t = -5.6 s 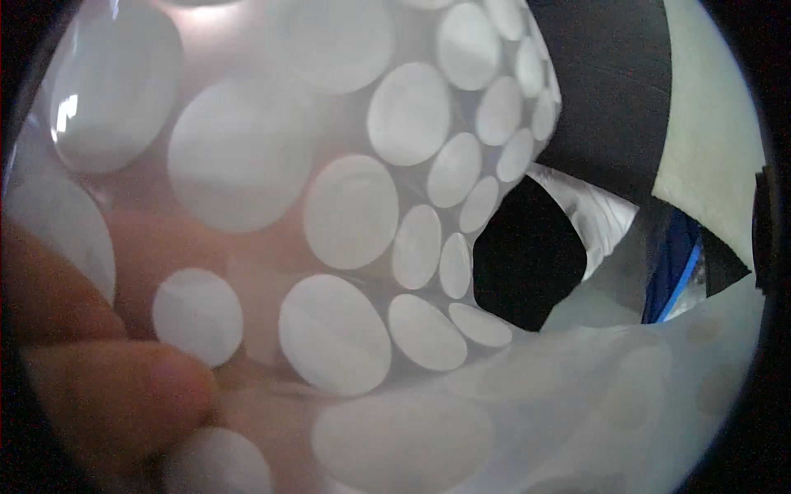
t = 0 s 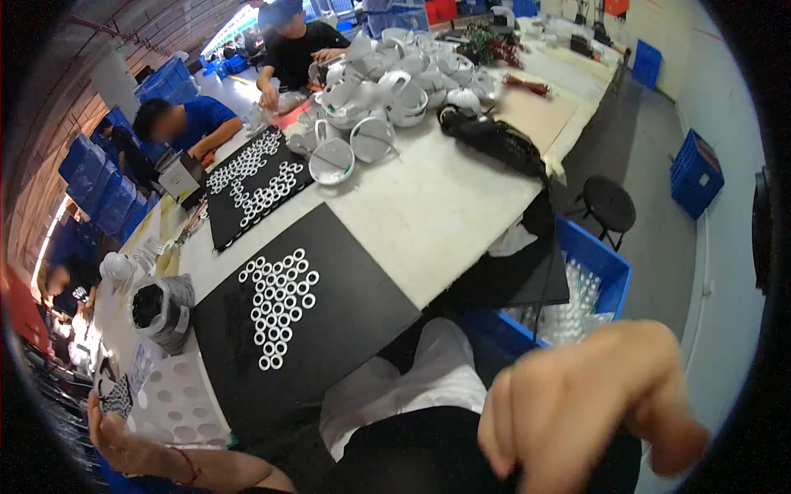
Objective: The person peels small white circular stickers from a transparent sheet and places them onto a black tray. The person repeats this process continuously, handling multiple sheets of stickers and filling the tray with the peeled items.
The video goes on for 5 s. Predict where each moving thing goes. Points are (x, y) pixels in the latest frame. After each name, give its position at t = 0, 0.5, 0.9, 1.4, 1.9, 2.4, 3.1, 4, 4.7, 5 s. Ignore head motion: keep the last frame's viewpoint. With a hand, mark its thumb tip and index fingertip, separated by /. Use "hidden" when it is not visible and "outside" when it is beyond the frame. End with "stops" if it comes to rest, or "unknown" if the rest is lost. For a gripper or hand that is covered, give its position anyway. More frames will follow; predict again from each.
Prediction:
transparent sheet of white round stickers: (177, 401) (198, 427) (196, 435) (198, 435) (195, 425) (189, 451) (173, 440) (183, 321) (196, 320) (202, 289)
left hand: (105, 428)/(99, 414) (132, 435)/(128, 423) (138, 456)/(124, 440) (146, 457)/(143, 448) (125, 423)/(123, 413) (116, 447)/(111, 433) (128, 396)/(135, 391) (152, 309)/(161, 288) (151, 315)/(167, 302) (147, 307)/(168, 287)

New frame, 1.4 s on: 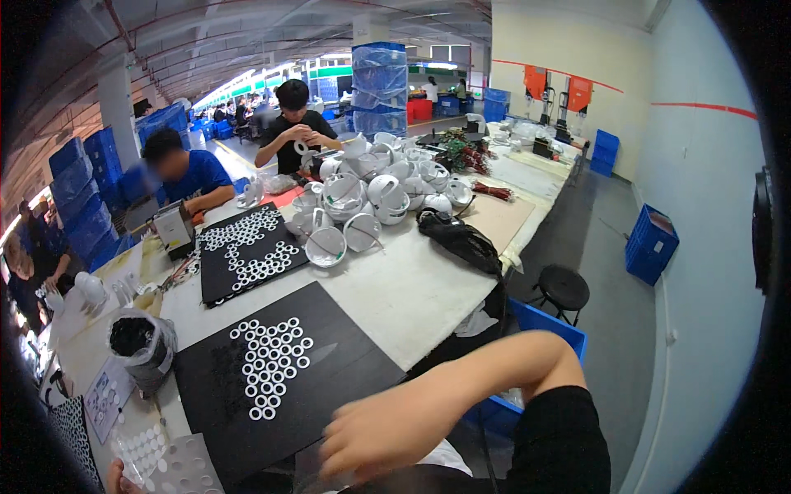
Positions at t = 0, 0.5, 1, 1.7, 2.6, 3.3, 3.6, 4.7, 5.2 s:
transparent sheet of white round stickers: (183, 469) (177, 461) (179, 480) (154, 468) (175, 359) (192, 359) (202, 333) (198, 325) (200, 325)
left hand: (121, 478)/(116, 469) (95, 438)/(94, 428) unknown
right hand: (361, 484)/(332, 473) (480, 455)/(479, 444) (622, 376)/(614, 373) (313, 283)/(307, 280) (316, 304)/(311, 292) (230, 400)/(201, 356) (235, 322)/(223, 300) (240, 289)/(238, 271) (243, 290)/(240, 273)

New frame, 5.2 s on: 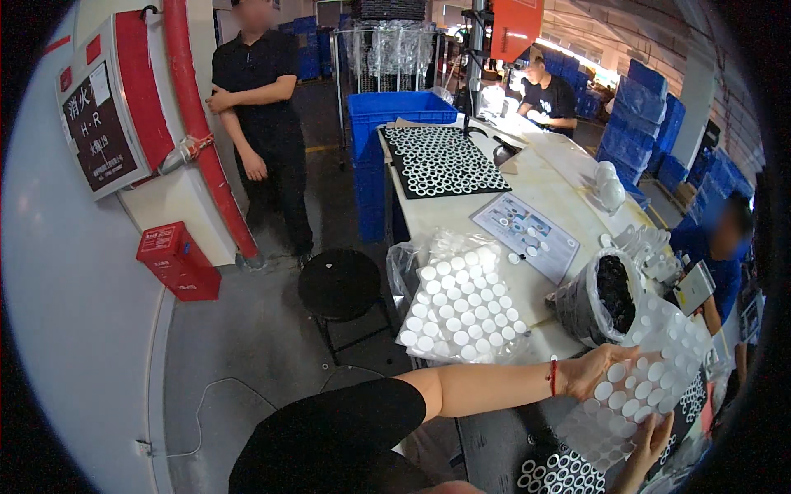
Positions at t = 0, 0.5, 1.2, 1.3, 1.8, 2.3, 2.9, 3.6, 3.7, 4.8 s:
transparent sheet of white round stickers: (634, 384) (631, 388) (632, 383) (629, 382) (628, 390) (630, 390) (628, 389) (631, 383) (632, 385) (618, 417)
left hand: (640, 345)/(663, 355) (638, 345)/(659, 359) (635, 340)/(654, 354) (635, 337)/(655, 351) (635, 349)/(653, 363) (636, 342)/(655, 360) (635, 342)/(653, 360) (635, 347)/(648, 366) (637, 350)/(650, 370) (623, 409)/(635, 410)
right hand: (653, 421)/(667, 408) (652, 419)/(667, 406) (643, 424)/(662, 407) (647, 423)/(662, 405) (644, 423)/(663, 403) (646, 422)/(666, 402) (646, 422)/(665, 400) (649, 420)/(671, 402) (651, 420)/(673, 402) (638, 430)/(643, 417)

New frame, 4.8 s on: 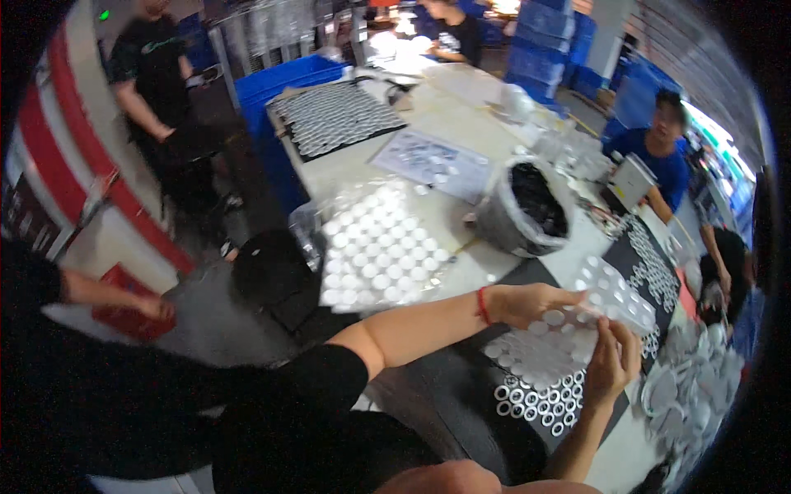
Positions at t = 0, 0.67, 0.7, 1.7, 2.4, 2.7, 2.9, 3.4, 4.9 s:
transparent sheet of white round stickers: (575, 324) (580, 313) (578, 311) (565, 301) (564, 311) (567, 303) (568, 304) (566, 310) (534, 266)
white ring sticker: hidden hidden hidden hidden hidden (584, 307) (586, 306) (583, 306) (567, 336)
left hand: (577, 315)/(594, 313) (574, 276)/(592, 305) (574, 275)/(592, 304) (572, 312)/(582, 294) (577, 310)/(590, 294) (576, 308)/(587, 292) (579, 299)/(589, 289) (574, 275)/(584, 280) (534, 203)/(546, 207)
right hand: (604, 333)/(604, 319) (593, 330)/(597, 317) (593, 329)/(597, 317) (589, 316)/(600, 304) (583, 321)/(591, 313) (577, 321)/(586, 313) (579, 321)/(590, 311) (577, 323)/(588, 309) (573, 335)/(574, 331)

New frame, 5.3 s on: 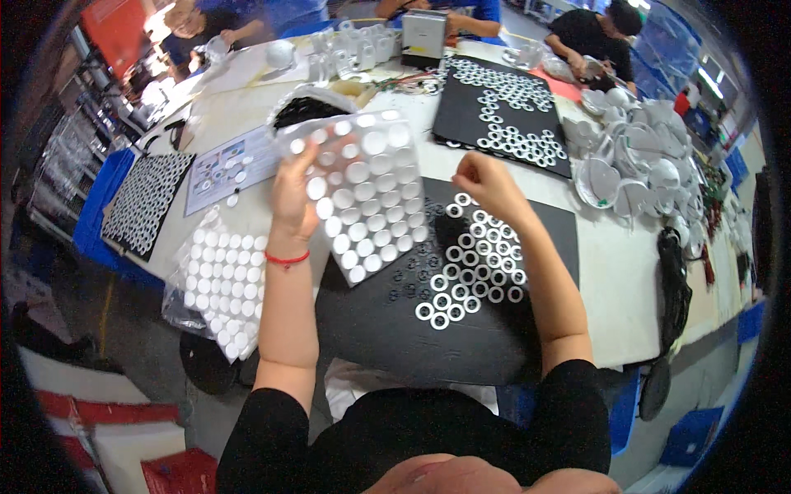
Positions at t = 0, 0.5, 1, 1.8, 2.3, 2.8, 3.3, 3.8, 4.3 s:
transparent sheet of white round stickers: (361, 188) (401, 207) (419, 184) (401, 203) (388, 186) (385, 177) (380, 164) (381, 174) (424, 201)
left hand: (312, 139)/(336, 129) (364, 154)/(398, 139) (387, 164)/(434, 161) (384, 193)/(419, 167) (388, 195)/(383, 179) (366, 189)/(357, 170) (345, 175)/(338, 156) (318, 176)/(317, 143) (383, 153)/(401, 153)
right hand: (458, 179)/(463, 178) (431, 206)/(416, 178) (461, 202)/(446, 187) (439, 200)/(439, 191) (415, 208)/(411, 189) (403, 215)/(415, 197) (393, 204)/(406, 191) (386, 200)/(397, 189) (467, 234)/(459, 214)

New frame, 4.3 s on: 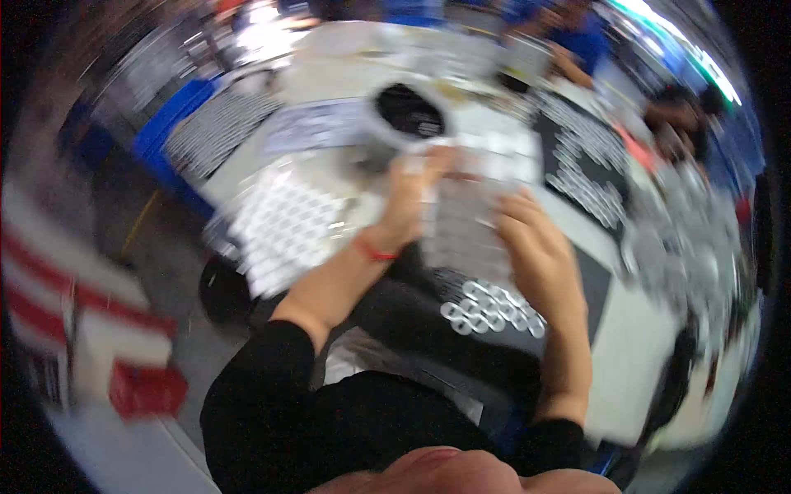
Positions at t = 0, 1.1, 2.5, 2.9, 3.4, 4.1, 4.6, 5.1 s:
transparent sheet of white round stickers: (472, 204) (421, 151) (462, 172) (468, 181) (462, 187) (487, 195) (483, 193) (462, 182)
left hand: (448, 153)/(464, 158) (365, 119)/(382, 112) (433, 149)/(456, 137) (436, 153)/(471, 145) (440, 155)/(469, 147) (471, 217)/(483, 188) (483, 211)/(489, 186) (466, 199)/(473, 175)
right hand: (501, 243)/(499, 222) (520, 213)/(521, 210) (487, 204)/(483, 173) (491, 218)/(485, 192) (487, 209)/(492, 196) (496, 210)/(498, 203) (501, 214)/(499, 201) (484, 219)/(481, 198)

